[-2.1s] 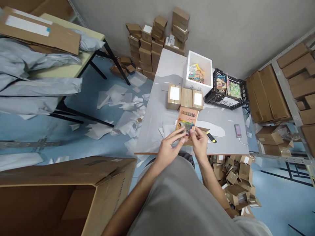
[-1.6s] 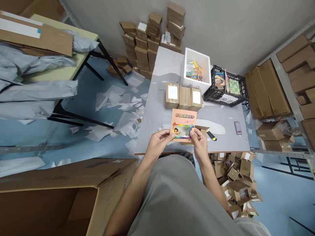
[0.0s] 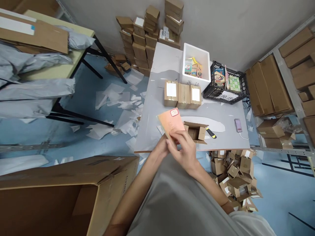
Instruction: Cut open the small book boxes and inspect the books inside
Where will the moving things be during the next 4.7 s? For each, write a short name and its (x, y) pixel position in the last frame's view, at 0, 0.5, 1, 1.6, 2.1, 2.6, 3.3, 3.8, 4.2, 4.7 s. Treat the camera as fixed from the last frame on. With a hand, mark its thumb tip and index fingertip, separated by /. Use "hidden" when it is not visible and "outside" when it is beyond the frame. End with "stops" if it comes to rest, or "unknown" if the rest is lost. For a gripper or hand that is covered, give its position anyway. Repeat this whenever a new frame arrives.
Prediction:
small orange paperback book: (172, 123) (178, 117) (182, 120) (178, 115) (187, 122) (186, 126) (184, 126) (183, 126) stops
left hand: (178, 126)/(183, 129) (175, 128)/(174, 125) (174, 126)/(171, 120) (176, 125)/(177, 124) (175, 128)/(173, 121) (178, 135)/(176, 122) (178, 129)/(180, 120) (176, 126)/(179, 118) (174, 127)/(177, 119) (173, 129)/(177, 120)
right hand: (169, 140)/(167, 136) (183, 129)/(183, 122) (190, 125)/(187, 123) (182, 127)/(184, 121) (191, 127)/(187, 125) (192, 126)/(196, 117) (189, 127)/(187, 123) (187, 127)/(184, 125) (186, 128)/(182, 126) (187, 128)/(185, 123)

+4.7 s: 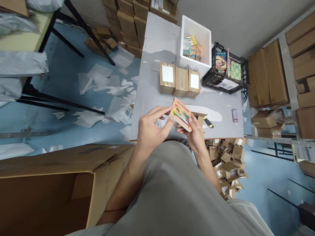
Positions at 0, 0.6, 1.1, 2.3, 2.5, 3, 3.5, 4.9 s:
small orange paperback book: (181, 115) (191, 106) (195, 104) (183, 99) (182, 98) (184, 98) (189, 99) (180, 110)
left hand: (172, 117)/(176, 107) (178, 121)/(184, 113) (179, 119)/(178, 117) (179, 119)/(176, 123) (180, 119)/(175, 123) (182, 116)/(177, 120) (183, 120)/(179, 118) (183, 126)/(172, 123)
right hand: (187, 116)/(184, 112) (198, 117)/(201, 105) (191, 125)/(209, 108) (190, 131)/(204, 114) (190, 131)/(202, 114) (189, 129)/(198, 112) (196, 122)/(200, 106) (170, 131)/(182, 110)

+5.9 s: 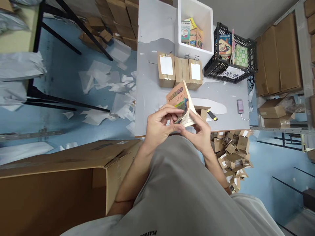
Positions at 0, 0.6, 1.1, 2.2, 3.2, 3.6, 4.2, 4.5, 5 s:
small orange paperback book: (181, 104) (181, 107) (179, 98) (183, 92) (193, 89) (210, 85) (221, 85) (214, 90) (208, 93)
left hand: (188, 131)/(182, 113) (176, 117)/(174, 117) (150, 110)/(149, 106) (173, 114)/(169, 106) (187, 110)/(178, 103) (206, 102)/(195, 98) (216, 99)/(207, 97) (214, 97)/(203, 92) (207, 101)/(200, 98)
right hand: (176, 127)/(182, 107) (183, 125)/(184, 109) (192, 121)/(200, 101) (191, 124)/(200, 104) (194, 123)/(201, 107) (214, 114)/(224, 99) (231, 98)/(236, 86) (223, 98)/(219, 94) (211, 101)/(215, 91)

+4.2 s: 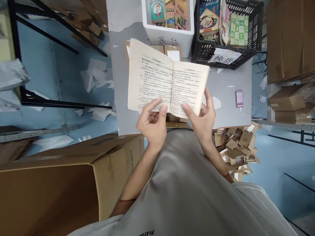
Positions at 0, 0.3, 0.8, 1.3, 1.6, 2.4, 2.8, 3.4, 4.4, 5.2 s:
small orange paperback book: (171, 84) (170, 89) (169, 93) (165, 92) (162, 92) (166, 88) (161, 84) (162, 87) stops
left hand: (165, 104)/(158, 101) (171, 100)/(159, 93) (168, 104)/(161, 100) (162, 103)/(151, 99) (157, 105)/(148, 99) (157, 102)/(152, 95) (156, 102)/(147, 94) (164, 107)/(145, 95) (160, 108)/(143, 93) (160, 107)/(142, 94)
right hand: (181, 105)/(200, 83) (180, 102)/(183, 94) (171, 104)/(183, 88) (167, 108)/(183, 87) (166, 110)/(180, 90) (164, 106)/(176, 87) (169, 103)/(177, 85) (170, 108)/(182, 86) (166, 110)/(184, 89) (166, 109)/(184, 88)

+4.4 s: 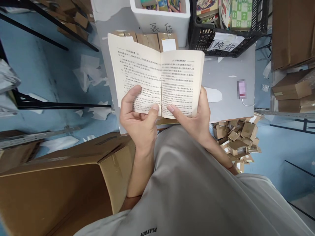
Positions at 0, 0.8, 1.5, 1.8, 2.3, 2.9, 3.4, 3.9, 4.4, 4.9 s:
small orange paperback book: (159, 80) (159, 81) (163, 84) (162, 84) (154, 79) (151, 76) (152, 76) (157, 74) stops
left hand: (159, 104)/(139, 89) (158, 104)/(137, 90) (166, 125)/(139, 88) (164, 121)/(140, 89) (162, 119)/(135, 91) (161, 124)/(134, 89) (160, 124)/(136, 89) (162, 122)/(136, 88) (165, 127)/(136, 90) (166, 124)/(138, 91)
right hand: (165, 107)/(183, 82) (165, 106)/(183, 81) (175, 104)/(182, 82) (173, 103)/(181, 82) (166, 116)/(164, 112) (168, 115)/(167, 111) (164, 115)/(167, 109) (168, 113)/(164, 102) (171, 113)/(164, 108) (171, 114)/(165, 109)

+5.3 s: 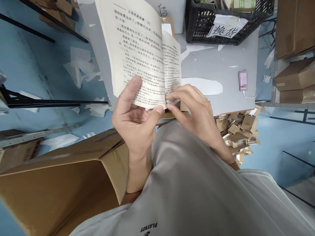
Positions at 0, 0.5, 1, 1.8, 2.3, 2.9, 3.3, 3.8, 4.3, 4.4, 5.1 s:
small orange paperback book: (152, 56) (162, 65) (161, 59) (162, 59) (161, 58) (161, 59) (158, 66) (148, 69) (136, 75) (132, 75) (137, 96)
left hand: (166, 116)/(135, 82) (170, 115)/(145, 85) (169, 113)/(142, 80) (167, 110)/(140, 79) (163, 106)/(139, 77) (167, 114)/(139, 79) (161, 109)/(123, 76) (147, 110)/(126, 85) (132, 118)/(118, 95) (128, 117)/(114, 95) (135, 117)/(136, 105)
right hand: (167, 106)/(161, 104) (168, 107)/(170, 108) (170, 103)/(169, 102) (169, 101)/(168, 104) (172, 104)/(170, 107) (169, 99)/(170, 100) (192, 84)/(187, 79) (186, 89)/(183, 79) (167, 94)/(167, 80) (162, 95)/(164, 81) (149, 105)/(151, 95)

